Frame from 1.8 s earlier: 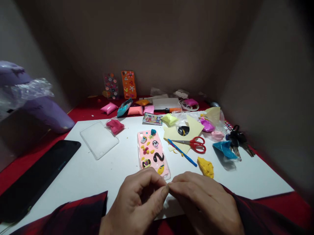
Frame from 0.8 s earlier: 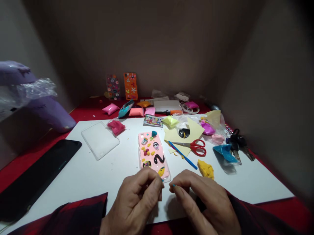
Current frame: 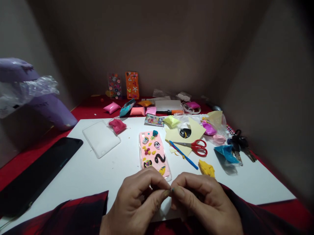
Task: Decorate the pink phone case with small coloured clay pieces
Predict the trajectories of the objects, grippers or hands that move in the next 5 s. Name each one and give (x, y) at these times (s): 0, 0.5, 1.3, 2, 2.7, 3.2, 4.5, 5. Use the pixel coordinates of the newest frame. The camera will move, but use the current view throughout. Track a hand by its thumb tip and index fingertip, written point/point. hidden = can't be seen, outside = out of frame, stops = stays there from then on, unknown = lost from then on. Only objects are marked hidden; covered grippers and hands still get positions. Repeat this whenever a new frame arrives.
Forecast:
small teal clay piece: (172, 190) (171, 189) (170, 187) (170, 187) (164, 180) (162, 180) (168, 188) (165, 180)
left hand: (169, 189)/(171, 199) (170, 185)/(167, 195) (172, 184)/(169, 192) (173, 186)/(171, 193) (168, 179)/(163, 182) (164, 176)/(168, 186) (172, 189)/(174, 190) (166, 178)/(163, 191)
right hand: (171, 184)/(172, 204) (172, 179)/(174, 197) (169, 181)/(174, 198) (166, 177)/(170, 194) (168, 177)/(170, 191) (170, 173)/(173, 189) (170, 178)/(169, 193) (178, 167)/(176, 182)

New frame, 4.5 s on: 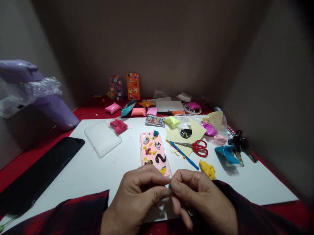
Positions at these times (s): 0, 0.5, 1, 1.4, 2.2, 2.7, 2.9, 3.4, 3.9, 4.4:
small teal clay piece: (169, 187) (166, 179) (165, 177) (170, 187) (169, 189) (162, 196) (162, 196) (172, 186) hidden hidden
left hand: (173, 188)/(175, 189) (167, 177)/(164, 190) (167, 177)/(163, 184) (173, 184)/(166, 193) (168, 171)/(172, 200) (166, 176)/(166, 197) (165, 175)/(167, 195) (170, 178)/(170, 192) (170, 178)/(167, 196) (168, 173)/(167, 200)
right hand: (171, 177)/(170, 193) (179, 167)/(176, 182) (174, 181)/(172, 191) (172, 184)/(168, 192) (173, 188)/(169, 193) (166, 195)/(162, 206) (167, 193)/(164, 209) (174, 184)/(170, 194) (174, 185)/(169, 195) (172, 185)/(174, 199)

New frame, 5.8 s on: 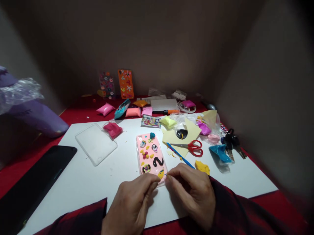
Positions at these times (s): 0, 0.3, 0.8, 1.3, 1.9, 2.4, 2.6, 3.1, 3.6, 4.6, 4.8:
red-handled scissors: (190, 147) (190, 147) (190, 147) (190, 147) (190, 147) (190, 147) (190, 147) (190, 147) (190, 147) (190, 147) (200, 149)
left hand: (155, 187)/(161, 190) (153, 189)/(161, 185) (155, 189)/(162, 184) (155, 188)/(162, 183) (155, 188)/(161, 186) (157, 187)/(161, 185) (157, 187)/(161, 184) (156, 187)/(162, 184) (155, 189)/(161, 185) (151, 186)/(152, 199) (153, 185)/(153, 199)
right hand: (171, 176)/(168, 183) (168, 174)/(165, 181) (167, 175)/(164, 179) (166, 174)/(164, 179) (166, 174)/(165, 178) (166, 174)/(165, 180) (167, 174)/(165, 180) (168, 174)/(165, 178) (169, 174)/(167, 181) (196, 147)/(192, 147) (205, 153)/(198, 147)

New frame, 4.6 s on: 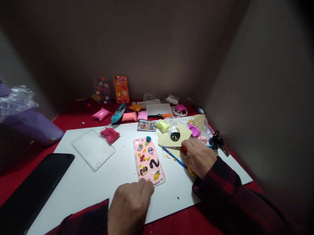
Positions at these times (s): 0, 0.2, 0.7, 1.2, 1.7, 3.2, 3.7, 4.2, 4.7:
red-handled scissors: (183, 149) (191, 150) (182, 196) (178, 201) (176, 199) (175, 197) (179, 200) (183, 202) (187, 205)
left hand: (149, 186)/(151, 197) (151, 185)/(152, 198) (159, 186)/(159, 197) (157, 187)/(158, 198) (156, 188)/(157, 198) (157, 188)/(158, 199) (156, 184)/(160, 185) (159, 176)/(161, 185) (156, 171)/(152, 187)
right hand: (188, 148)/(184, 149) (196, 154)/(189, 148) (190, 208)/(180, 198) (187, 214)/(177, 204) (184, 210)/(174, 201) (180, 207)/(173, 199) unknown

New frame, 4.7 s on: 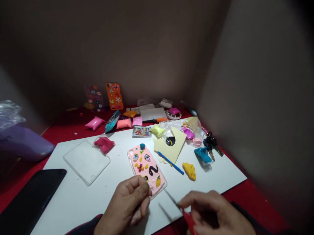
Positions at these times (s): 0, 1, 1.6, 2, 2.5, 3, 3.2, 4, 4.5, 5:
red-handled scissors: (184, 213) (183, 156) stops
blue sculpting tool: (171, 163) (175, 162) (173, 193) (183, 191) (180, 181) (180, 178) (179, 172) (178, 174) (178, 176) (179, 179)
left hand: (152, 181)/(149, 198) (153, 190)/(158, 193) (152, 188)/(155, 185) (157, 201)/(162, 200) (153, 201)/(158, 201) (154, 203)/(160, 197) (154, 203)/(159, 199) stops
right hand: (192, 210)/(181, 195) (179, 164)/(177, 167) (186, 195)/(176, 203) (182, 192)/(175, 197) (180, 184)/(172, 186) (178, 177)/(176, 181) (177, 175)/(175, 177) (177, 176)/(174, 181) (176, 178)/(174, 183) (179, 181)/(175, 185)

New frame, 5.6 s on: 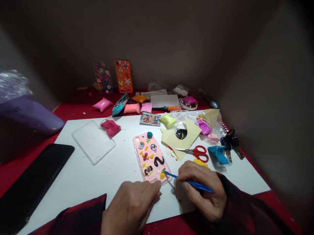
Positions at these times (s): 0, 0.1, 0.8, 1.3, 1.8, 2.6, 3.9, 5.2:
blue sculpting tool: (188, 181) (188, 182) (189, 178) (189, 173) (188, 173) stops
left hand: (157, 193)/(159, 195) (157, 193)/(159, 196) (158, 194)/(160, 193) (158, 194)/(161, 190) stops
right hand: (186, 181)/(180, 186) (185, 181)/(179, 184) (187, 177)/(181, 180) (186, 173)/(182, 177) (183, 172)/(181, 176) (184, 172)/(182, 176) (183, 169)/(181, 175) (182, 169)/(180, 174)

